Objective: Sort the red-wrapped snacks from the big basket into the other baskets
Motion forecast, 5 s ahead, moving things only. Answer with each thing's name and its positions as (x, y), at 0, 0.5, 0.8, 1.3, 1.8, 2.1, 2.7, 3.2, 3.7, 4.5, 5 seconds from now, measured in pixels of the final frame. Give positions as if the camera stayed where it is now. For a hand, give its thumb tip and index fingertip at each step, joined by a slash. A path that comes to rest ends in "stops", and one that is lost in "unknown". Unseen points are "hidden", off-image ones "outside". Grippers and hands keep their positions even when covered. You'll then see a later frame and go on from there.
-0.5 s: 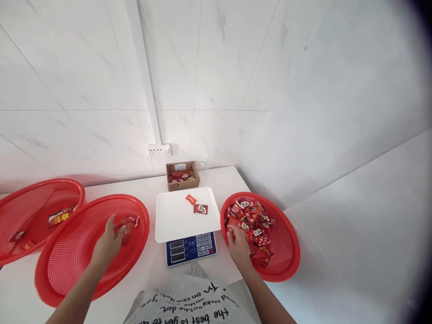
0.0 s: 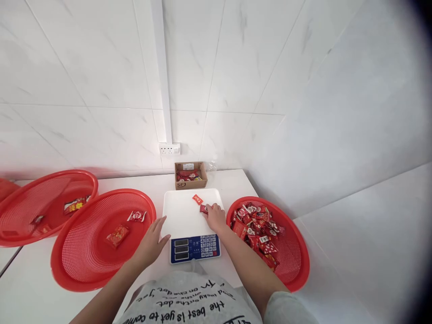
dark red snack packet: (204, 209) (187, 234) (141, 228) (107, 222) stops
small orange candy: (197, 199) (197, 199) (197, 199) (198, 196) (156, 200) (149, 214) (133, 245) stops
small orange candy: hidden hidden hidden hidden hidden (220, 229) (190, 213) stops
dark red snack packet: hidden hidden hidden hidden hidden hidden hidden hidden hidden (206, 222) (205, 211)
dark red snack packet: hidden hidden hidden hidden hidden hidden hidden hidden (244, 245) (158, 244) (180, 270)
left hand: (167, 232)/(166, 218) (190, 231)/(193, 235) (147, 218)/(151, 218) (196, 208)/(204, 201) (159, 204)/(161, 197) (147, 225)/(143, 214) (182, 245)/(183, 235) (195, 246)/(196, 238) (238, 262)/(228, 232) (170, 244)/(170, 248) (183, 287)/(186, 276)
right hand: (204, 213)/(206, 207) (192, 231)/(193, 243) (225, 234)/(222, 235) (230, 241)/(231, 236) (233, 239)/(232, 234) (219, 230)/(217, 221) (241, 251)/(250, 234) (253, 246)/(252, 234) (240, 251)/(238, 239) (206, 231)/(212, 219) (174, 276)/(175, 275)

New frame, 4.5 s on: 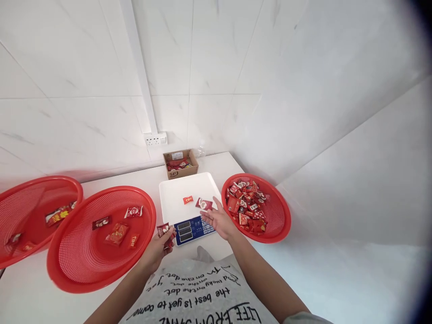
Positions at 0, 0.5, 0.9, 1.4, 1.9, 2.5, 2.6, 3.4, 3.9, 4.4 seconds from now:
dark red snack packet: (204, 204) (204, 196) stops
dark red snack packet: (163, 230) (189, 249) (191, 241) (193, 231) (194, 226) (195, 228) (196, 228) (192, 230) (186, 233) (186, 233)
puffy red snack packet: (169, 243) (174, 244) (179, 245) (185, 247) (186, 242) (188, 244) (189, 245) (187, 247) (180, 252) (179, 252)
small orange candy: hidden hidden hidden hidden hidden hidden hidden (219, 201) (197, 205) (197, 205)
orange and white snack packet: hidden hidden hidden hidden hidden hidden hidden (227, 197) (210, 199) (200, 190)
left hand: (176, 227)/(176, 232) (194, 260)/(195, 251) (198, 250)/(197, 255) (191, 229)/(192, 236) (192, 224)/(193, 232) (194, 229)/(195, 235) (194, 229)/(194, 235) (193, 230)/(193, 238) (185, 234)/(188, 239) (185, 235)/(188, 241)
right hand: (206, 210)/(209, 199) (185, 253)/(185, 253) (193, 244)/(197, 247) (235, 215)/(235, 210) (261, 201)/(258, 198) (241, 226)/(242, 211) (243, 223)/(243, 212) (222, 196)/(224, 193) (208, 197)/(209, 197) (202, 196)/(205, 186)

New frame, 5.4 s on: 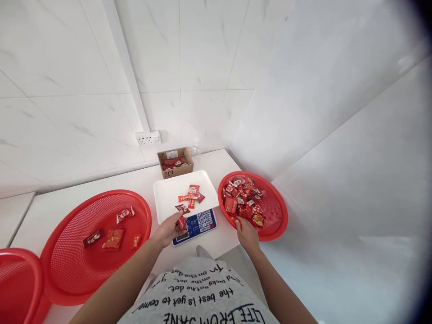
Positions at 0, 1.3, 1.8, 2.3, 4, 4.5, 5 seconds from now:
dark red snack packet: (182, 210) hidden (185, 201) stops
puffy red snack packet: (181, 224) hidden hidden (197, 247) (235, 215) (242, 220) (241, 219)
wide red mesh basket: (97, 246) (97, 246) (97, 246) (97, 246) (97, 246) (73, 256) (28, 276)
red mesh basket: (18, 288) (18, 288) (18, 288) (18, 288) (18, 288) (18, 288) (11, 248)
left hand: (184, 210)/(186, 217) (184, 203)/(191, 193) (185, 207)/(190, 197) (201, 259)/(201, 226) (157, 229)/(154, 218) unknown
right hand: (238, 221)/(236, 217) (238, 221)/(236, 226) (238, 221)/(235, 222) (194, 245)/(193, 250) (230, 214)/(232, 214) (237, 219)/(242, 220) (238, 219)/(242, 219)

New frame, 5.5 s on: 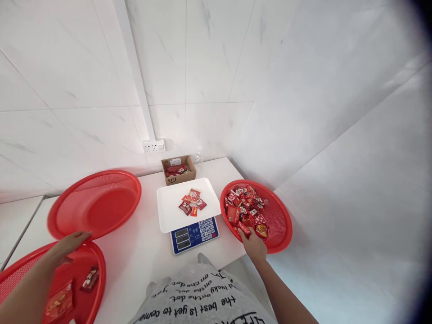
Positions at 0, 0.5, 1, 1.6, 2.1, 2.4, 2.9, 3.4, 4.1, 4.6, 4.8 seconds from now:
small orange candy: (186, 199) (186, 199) (186, 199) (173, 195) (161, 192) hidden hidden hidden hidden hidden hidden
dark red snack packet: (185, 208) (185, 208) (185, 208) (182, 205) (160, 197) (118, 211) stops
puffy red snack packet: (244, 229) (244, 230) (244, 230) (244, 229) (245, 229) (245, 230) (244, 231) (244, 229) (191, 195) stops
orange and white snack packet: (194, 194) (194, 194) (194, 194) (194, 194) (194, 194) (194, 194) (199, 193) (149, 186) (127, 207) stops
red mesh basket: (95, 204) (117, 202) (117, 196) stops
left hand: (93, 224)/(87, 234) (136, 227)/(138, 224) (161, 209)/(157, 200) (189, 206)/(191, 197) (162, 191)/(161, 189) (154, 192)/(146, 183) (203, 205)/(204, 199) (156, 194)/(156, 187) (139, 213)/(138, 209) (151, 208)/(149, 203) (166, 213)/(166, 206)
right hand: (241, 228)/(246, 228) (241, 229)/(245, 230) (241, 229)/(245, 230) (241, 229)/(246, 229) (241, 229)/(246, 229) (241, 229)/(246, 229) (241, 229)/(244, 229) (242, 228)/(245, 228) (211, 205)/(211, 201) (244, 234)/(255, 219) (238, 237)/(250, 220)

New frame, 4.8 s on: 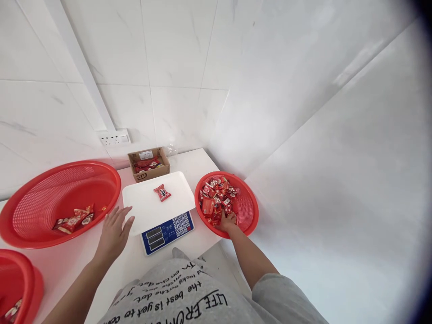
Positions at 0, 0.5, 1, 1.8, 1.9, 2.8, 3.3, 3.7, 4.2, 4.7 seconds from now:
red bag with yellow label: hidden hidden hidden (229, 214) (229, 214) (171, 233) (171, 242) (182, 216) (187, 235) (165, 232)
left hand: (131, 218)/(132, 209) (140, 229)/(141, 223) (144, 230)/(145, 225) (151, 237)/(154, 232) (152, 239)/(156, 234) (166, 238)/(171, 234) (166, 245)/(169, 245) (140, 231)/(150, 229) (145, 236)/(155, 240) (161, 244)/(170, 247)
right hand: (212, 227)/(223, 210) (222, 219)/(226, 207) (206, 220)/(220, 209) (225, 206)/(226, 208) (224, 207)/(226, 207) (174, 238)/(171, 222) (174, 243)/(168, 232) (212, 201)/(184, 207) (192, 216)/(178, 212) (175, 234)/(165, 226)

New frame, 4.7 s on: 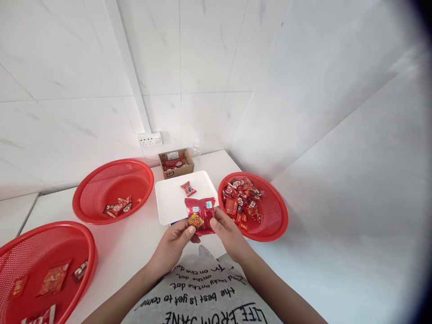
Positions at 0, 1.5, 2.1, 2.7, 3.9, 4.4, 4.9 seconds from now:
red bag with yellow label: (200, 216) (212, 239) hidden hidden hidden hidden hidden
red-orange snack bag: hidden hidden hidden (242, 205) (264, 213) (251, 217) (237, 219)
left hand: (198, 226)/(204, 231) (190, 230)/(202, 252) (212, 219)/(214, 233) (229, 211)/(227, 224) (264, 206)/(259, 211) (252, 208)/(246, 214) (236, 210)/(232, 216)
right hand: (211, 217)/(200, 211) (234, 233)/(237, 249) (243, 209)/(239, 206) (242, 206)/(238, 199) (264, 207)/(264, 216) (245, 201)/(239, 200) (234, 205)/(230, 201)

